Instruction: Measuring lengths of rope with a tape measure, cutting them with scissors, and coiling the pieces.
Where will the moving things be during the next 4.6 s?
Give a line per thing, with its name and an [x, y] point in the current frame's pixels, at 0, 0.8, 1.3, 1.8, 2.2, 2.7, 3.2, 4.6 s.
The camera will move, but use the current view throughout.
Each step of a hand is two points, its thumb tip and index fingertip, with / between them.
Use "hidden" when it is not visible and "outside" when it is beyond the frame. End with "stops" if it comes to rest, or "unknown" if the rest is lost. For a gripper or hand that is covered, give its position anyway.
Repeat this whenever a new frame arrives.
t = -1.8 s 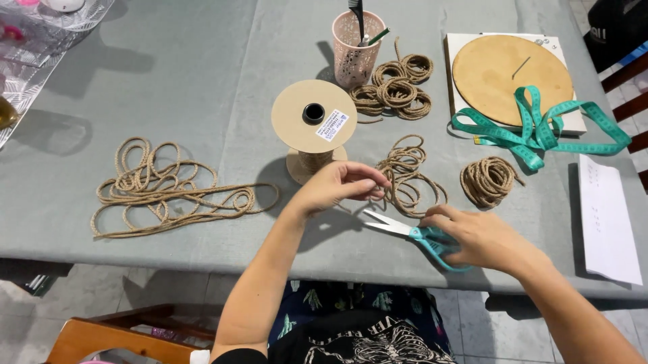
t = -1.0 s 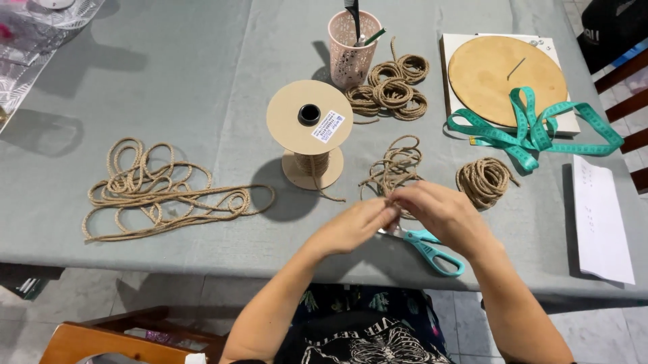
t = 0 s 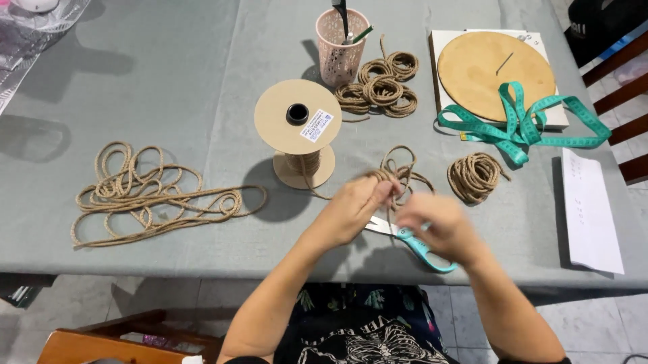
length of brown rope: [386, 185] [396, 204] [400, 201] [424, 194] [483, 178] [477, 170] [477, 170] hidden
length of brown rope: [401, 166] [401, 166] [401, 166] [401, 166] [401, 166] [401, 166] [383, 183] [355, 206]
left hand: [395, 185]/[391, 205] [385, 197]/[414, 232] [393, 193]/[396, 231] [429, 180]/[410, 219] [410, 191]/[415, 185] [305, 213]/[310, 196] [311, 188]/[314, 193] [356, 185]/[357, 179]
right hand: [393, 224]/[391, 222] [418, 176]/[414, 183] [415, 191]/[388, 178] [417, 205]/[420, 195] [504, 155]/[497, 183] [488, 149]/[503, 141] [357, 186]/[362, 178] [358, 178]/[358, 169]

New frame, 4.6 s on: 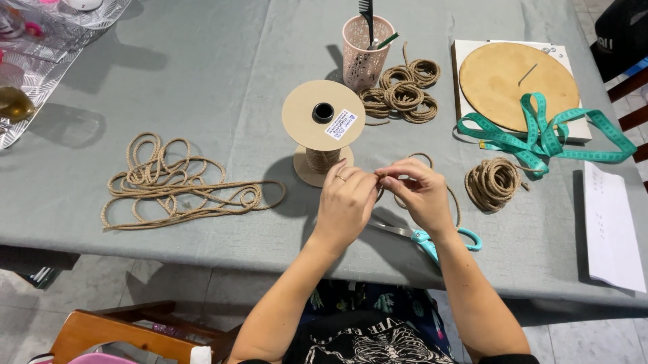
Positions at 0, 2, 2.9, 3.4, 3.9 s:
length of brown rope: [407, 182] [398, 177] [407, 133] [473, 138] [446, 192]
left hand: [376, 186]/[377, 180] [343, 150]/[333, 154] [358, 144]/[345, 147] [344, 144]/[333, 151] [378, 165]/[373, 192]
right hand: [379, 178]/[379, 170] [611, 173]/[621, 165] [476, 139]/[471, 141] unknown

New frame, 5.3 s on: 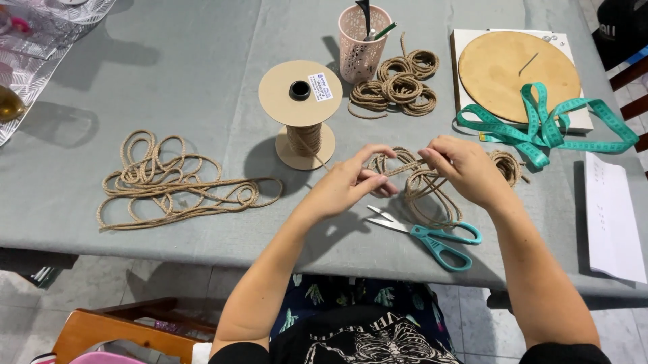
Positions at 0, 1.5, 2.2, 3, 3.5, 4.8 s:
teal-handled scissors: [419, 232] [407, 221] [384, 204] [416, 239] [422, 239] [422, 239]
length of brown rope: [423, 182] [405, 176] [400, 173] [416, 178] [432, 166] [432, 166]
length of brown rope: hidden hidden hidden [400, 183] [409, 187] [405, 199]
left hand: [385, 180]/[397, 155] [365, 186]/[394, 160] [370, 196]/[399, 174] [368, 179]/[388, 167] [403, 191]/[417, 187] [382, 179]/[412, 245]
right hand: [424, 151]/[434, 167] [402, 246]/[407, 235] [377, 228]/[385, 214] [418, 267]/[424, 233] [411, 197]/[409, 186] [414, 200]/[406, 200]

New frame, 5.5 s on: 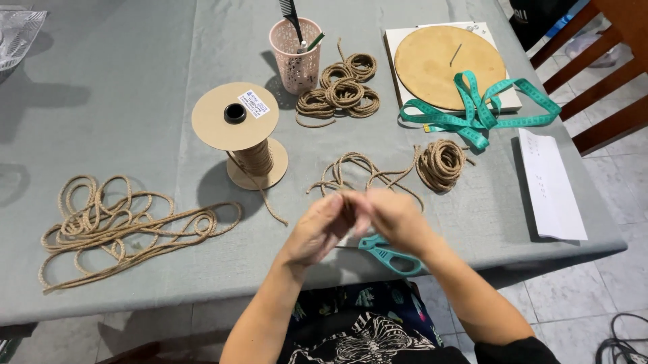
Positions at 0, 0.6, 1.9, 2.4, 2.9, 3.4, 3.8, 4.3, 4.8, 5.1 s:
length of brown rope: [359, 172] [359, 172] [359, 172] [359, 172] [359, 172] [359, 172] [359, 172] [350, 187] [325, 200] [324, 198]
length of brown rope: [349, 200] [338, 187] [350, 183] [373, 189] [452, 157] hidden hidden hidden hidden hidden
left hand: [338, 195]/[372, 209] [329, 178]/[354, 183] [353, 192]/[353, 203] [369, 178]/[368, 214] [348, 192]/[351, 186] [350, 216]/[348, 198] [344, 201]/[341, 189] [349, 166]/[348, 194] [319, 162]/[340, 185] [324, 186]/[356, 203]
right hand: [359, 209]/[361, 213] [344, 235]/[351, 233] [357, 200]/[365, 194] [384, 188]/[371, 176] [456, 139]/[459, 140] [409, 147]/[418, 143] [398, 154]/[408, 145] [373, 162]/[365, 160] [342, 219]/[352, 221] [356, 204]/[356, 203]

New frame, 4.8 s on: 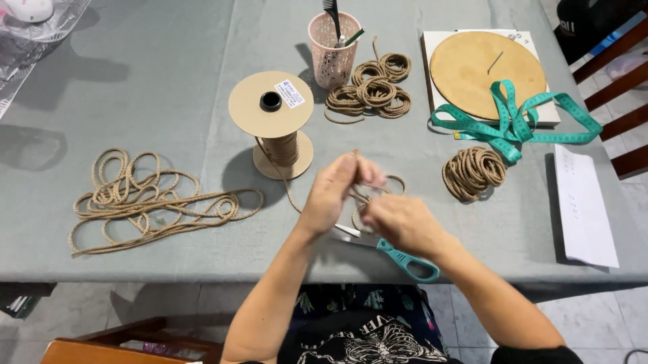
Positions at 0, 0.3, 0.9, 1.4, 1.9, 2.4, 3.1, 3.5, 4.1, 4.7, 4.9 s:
bundle of coiled rope: [474, 173] [474, 173] [474, 173] [474, 173] [474, 173] [474, 173] [467, 171] [453, 172] [302, 74] [281, 75] [276, 74]
length of brown rope: [367, 194] [368, 192] [387, 202] [351, 161] [396, 191] [484, 164] hidden hidden hidden hidden hidden
left hand: [351, 158]/[369, 183] [354, 182]/[384, 202] [386, 205]/[385, 231] [344, 167]/[367, 162] [393, 196]/[387, 217] [444, 189]/[436, 169] [444, 186]/[433, 169] [393, 207]/[388, 176] [275, 221]/[279, 209] stops
right hand: [363, 217]/[373, 221] [379, 204]/[379, 203] [403, 178]/[399, 179] [378, 207]/[381, 208] [406, 194]/[379, 177] [491, 132]/[486, 140] [449, 203]/[475, 183] [453, 199]/[472, 184] [298, 94]/[324, 89] [289, 103]/[276, 81] [282, 94]/[282, 75]

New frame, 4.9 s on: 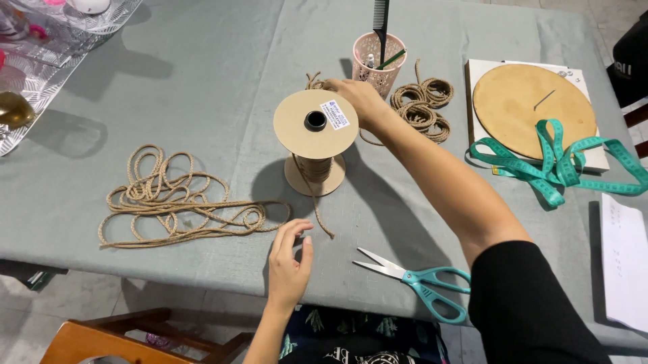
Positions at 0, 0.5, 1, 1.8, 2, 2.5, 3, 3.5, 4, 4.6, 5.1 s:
cardboard spool of rope: [316, 140] [316, 140] [316, 140] [316, 140] [316, 140] [316, 140] [316, 140] [312, 140] [297, 134] [293, 124] [292, 120]
green tape measure: [554, 165] [554, 165] [554, 165] [560, 156] [565, 156] [538, 179] [538, 188] [528, 188] [525, 186] [518, 184] [518, 184]
cluster of small rope coils: [419, 109] [422, 111] [432, 109] stops
left hand: [306, 238]/[312, 229] [306, 239]/[313, 229] [312, 238]/[317, 229] [313, 214]/[321, 210] [337, 207]/[337, 198] [397, 192]/[400, 190] [405, 187]/[406, 185] [313, 162]/[313, 118] [307, 152]/[290, 108] [297, 144]/[289, 104] [306, 136]/[285, 101]
right hand: [323, 105]/[325, 87] [365, 132]/[361, 119] [416, 127]/[415, 101] [503, 179]/[507, 170] [493, 175]/[500, 165] [436, 192]/[436, 181] [409, 182]/[413, 179] [419, 178]/[427, 177] [609, 206]/[613, 210] [420, 204]/[411, 182] [333, 209]/[338, 202]

